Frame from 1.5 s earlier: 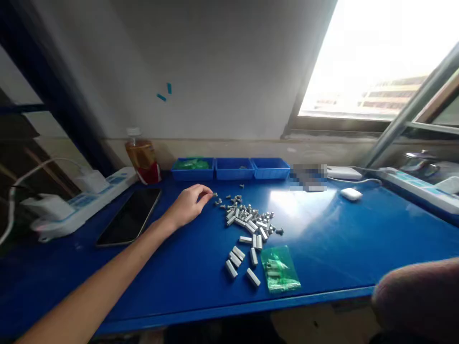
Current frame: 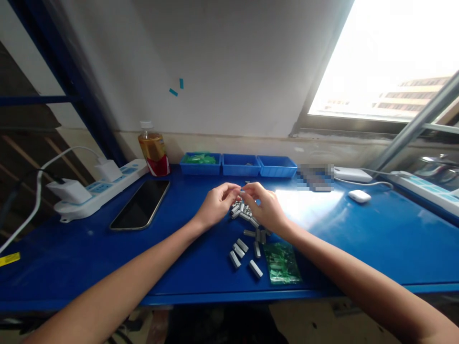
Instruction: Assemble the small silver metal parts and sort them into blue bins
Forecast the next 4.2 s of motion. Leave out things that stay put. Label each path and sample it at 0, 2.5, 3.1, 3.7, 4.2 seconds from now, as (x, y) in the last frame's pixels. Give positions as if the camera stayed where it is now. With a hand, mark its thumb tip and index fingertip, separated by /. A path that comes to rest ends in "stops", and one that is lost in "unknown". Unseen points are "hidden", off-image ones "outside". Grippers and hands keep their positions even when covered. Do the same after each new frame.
white earbud: hidden hidden (359, 222) (379, 218) (379, 218)
left hand: (241, 190)/(242, 192) (221, 202)/(220, 199) (223, 202)/(223, 194) (221, 193)/(224, 191) (230, 191)/(228, 187)

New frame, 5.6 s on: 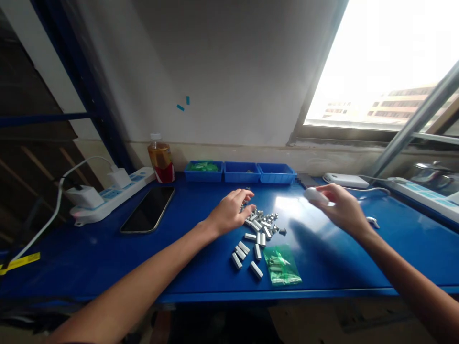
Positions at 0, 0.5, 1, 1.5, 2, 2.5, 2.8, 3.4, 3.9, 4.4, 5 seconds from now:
white earbud case: (316, 197) (259, 200) (259, 199) (272, 214) (274, 216) (317, 197) (363, 201) stops
white earbud: (373, 222) (373, 222) (326, 214) (275, 207) hidden hidden hidden hidden hidden hidden hidden
small silver metal fastener: hidden hidden hidden hidden hidden hidden hidden (224, 200) (232, 200) (235, 200) (237, 199)
left hand: (255, 209)/(255, 199) (258, 207)/(259, 189) (259, 206)/(263, 189) (275, 222)/(274, 200) (278, 222)/(272, 198) (278, 218)/(272, 198) (230, 198)/(232, 192) (227, 196)/(226, 197) (234, 196)/(236, 198) (239, 204)/(237, 193) (239, 197)/(238, 204)
right hand: (312, 199)/(317, 193) (262, 192)/(260, 192) (369, 218)/(373, 223) (285, 213)/(279, 205) (287, 221)/(280, 213) (317, 202)/(318, 195) (363, 200)/(368, 204) unknown

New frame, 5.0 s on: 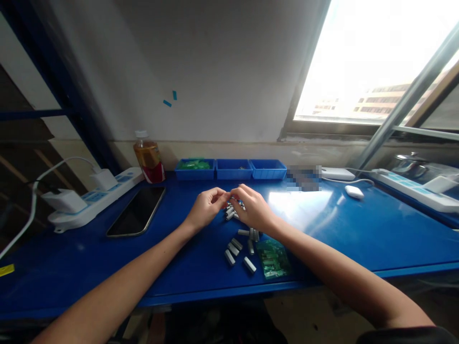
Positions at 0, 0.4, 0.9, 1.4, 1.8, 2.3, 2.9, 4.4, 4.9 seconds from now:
blue plastic bin: (268, 169) (268, 169) (268, 169) (268, 169) (280, 193) (317, 178) (270, 168) stops
small silver metal fastener: (229, 195) (257, 152) hidden hidden hidden hidden hidden hidden hidden
small silver metal fastener: hidden hidden hidden hidden hidden hidden hidden (228, 197) (292, 158)
left hand: (231, 193)/(230, 200) (225, 204)/(227, 197) (225, 205)/(226, 203) (224, 204)/(223, 204) (223, 204)/(222, 205) (222, 204)/(222, 205) (222, 201)/(221, 201) (229, 195)/(230, 201) (225, 207)/(229, 202)
right hand: (231, 201)/(229, 197) (258, 159)/(262, 157) (257, 180)/(260, 177) (264, 184)/(266, 172) (284, 202)/(280, 197) (325, 193)/(325, 188) (273, 173)/(272, 167) (230, 201)/(230, 199) (290, 158)/(295, 157)

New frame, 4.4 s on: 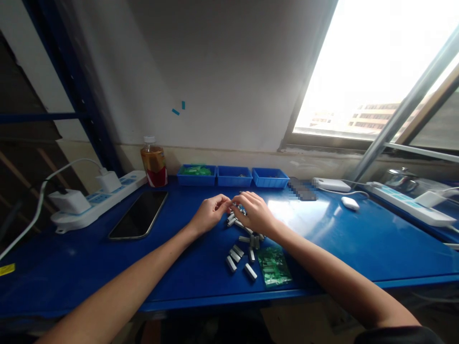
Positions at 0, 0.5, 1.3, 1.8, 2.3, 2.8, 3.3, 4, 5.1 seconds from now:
small silver metal fastener: (232, 204) (292, 168) hidden hidden hidden hidden hidden hidden hidden
small silver metal fastener: hidden hidden (232, 207) (232, 201) (237, 199) (235, 196) hidden hidden hidden
left hand: (232, 201)/(233, 207) (227, 213)/(231, 209) (229, 211)/(232, 208) (233, 201)/(230, 196) (239, 205)/(238, 198) (236, 197)/(237, 203) (233, 209)/(235, 208) (232, 200)/(236, 197) (230, 203)/(233, 200)
right hand: (234, 208)/(233, 205) (290, 168)/(294, 167) (236, 209)/(234, 205) (236, 204)/(234, 200) (240, 199)/(241, 206) (239, 200)/(236, 199) (261, 186)/(263, 184) (237, 201)/(239, 206) (243, 217)/(240, 198)

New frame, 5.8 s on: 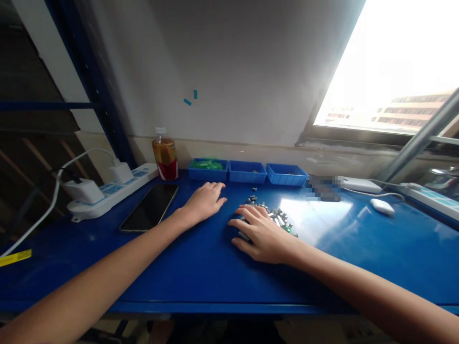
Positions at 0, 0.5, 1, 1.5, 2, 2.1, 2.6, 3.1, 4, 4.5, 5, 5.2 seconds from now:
black smartphone with light rim: (150, 207) (157, 193) (154, 188) stops
green plastic bag: (287, 230) (290, 232) (290, 232) (286, 219) (275, 234) stops
pile of small silver metal parts: (267, 218) (269, 218) (269, 218) (265, 214) (255, 221) stops
small silver metal fastener: hidden (201, 209) (201, 209) (215, 196) (239, 206) (242, 207) hidden hidden hidden hidden hidden hidden
left hand: (225, 198)/(226, 189) (172, 197)/(165, 189) (180, 179)/(180, 175) (219, 196)/(218, 196) (242, 203)/(234, 216) (242, 203)/(234, 218) (238, 207)/(235, 202) (240, 203)/(239, 202) (244, 200)/(242, 204) (245, 200)/(246, 203) (243, 208)/(240, 207) (237, 213)/(235, 206)
right hand: (234, 243)/(228, 226) (235, 243)/(229, 226) (234, 243)/(228, 226) (234, 229)/(233, 217) (240, 214)/(240, 211) (239, 215)/(240, 213) (282, 173)/(287, 166) (254, 206)/(252, 198) (248, 205)/(250, 204) (248, 204)/(248, 199) (258, 168)/(262, 166) (260, 181)/(263, 179)

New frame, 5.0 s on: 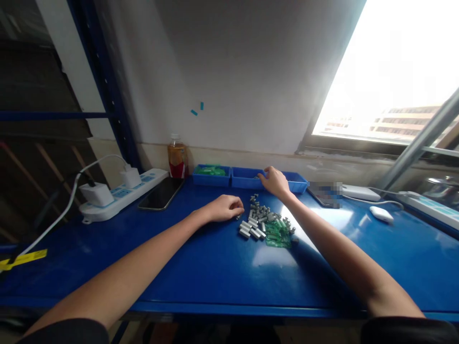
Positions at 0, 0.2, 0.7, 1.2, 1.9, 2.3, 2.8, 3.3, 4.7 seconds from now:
small silver metal sleeve: (240, 215) (238, 213) (243, 205) (245, 204) hidden hidden hidden hidden hidden
small silver metal sleeve: hidden hidden hidden hidden hidden (249, 212) (243, 203) (244, 203) hidden
left hand: (245, 213)/(243, 212) (240, 217)/(238, 211) (243, 208)/(242, 210) (245, 208)/(246, 205) (243, 219)/(254, 221) (246, 214)/(244, 214) (244, 205)/(246, 204) (242, 202)/(240, 210) (243, 214)/(242, 211)
right hand: (260, 175)/(263, 173) (262, 187)/(264, 185) (246, 211)/(244, 205) (248, 206)/(250, 212) (261, 174)/(264, 172) (252, 204)/(252, 201) (246, 206)/(247, 208) (246, 210)/(246, 206) (261, 179)/(264, 177)

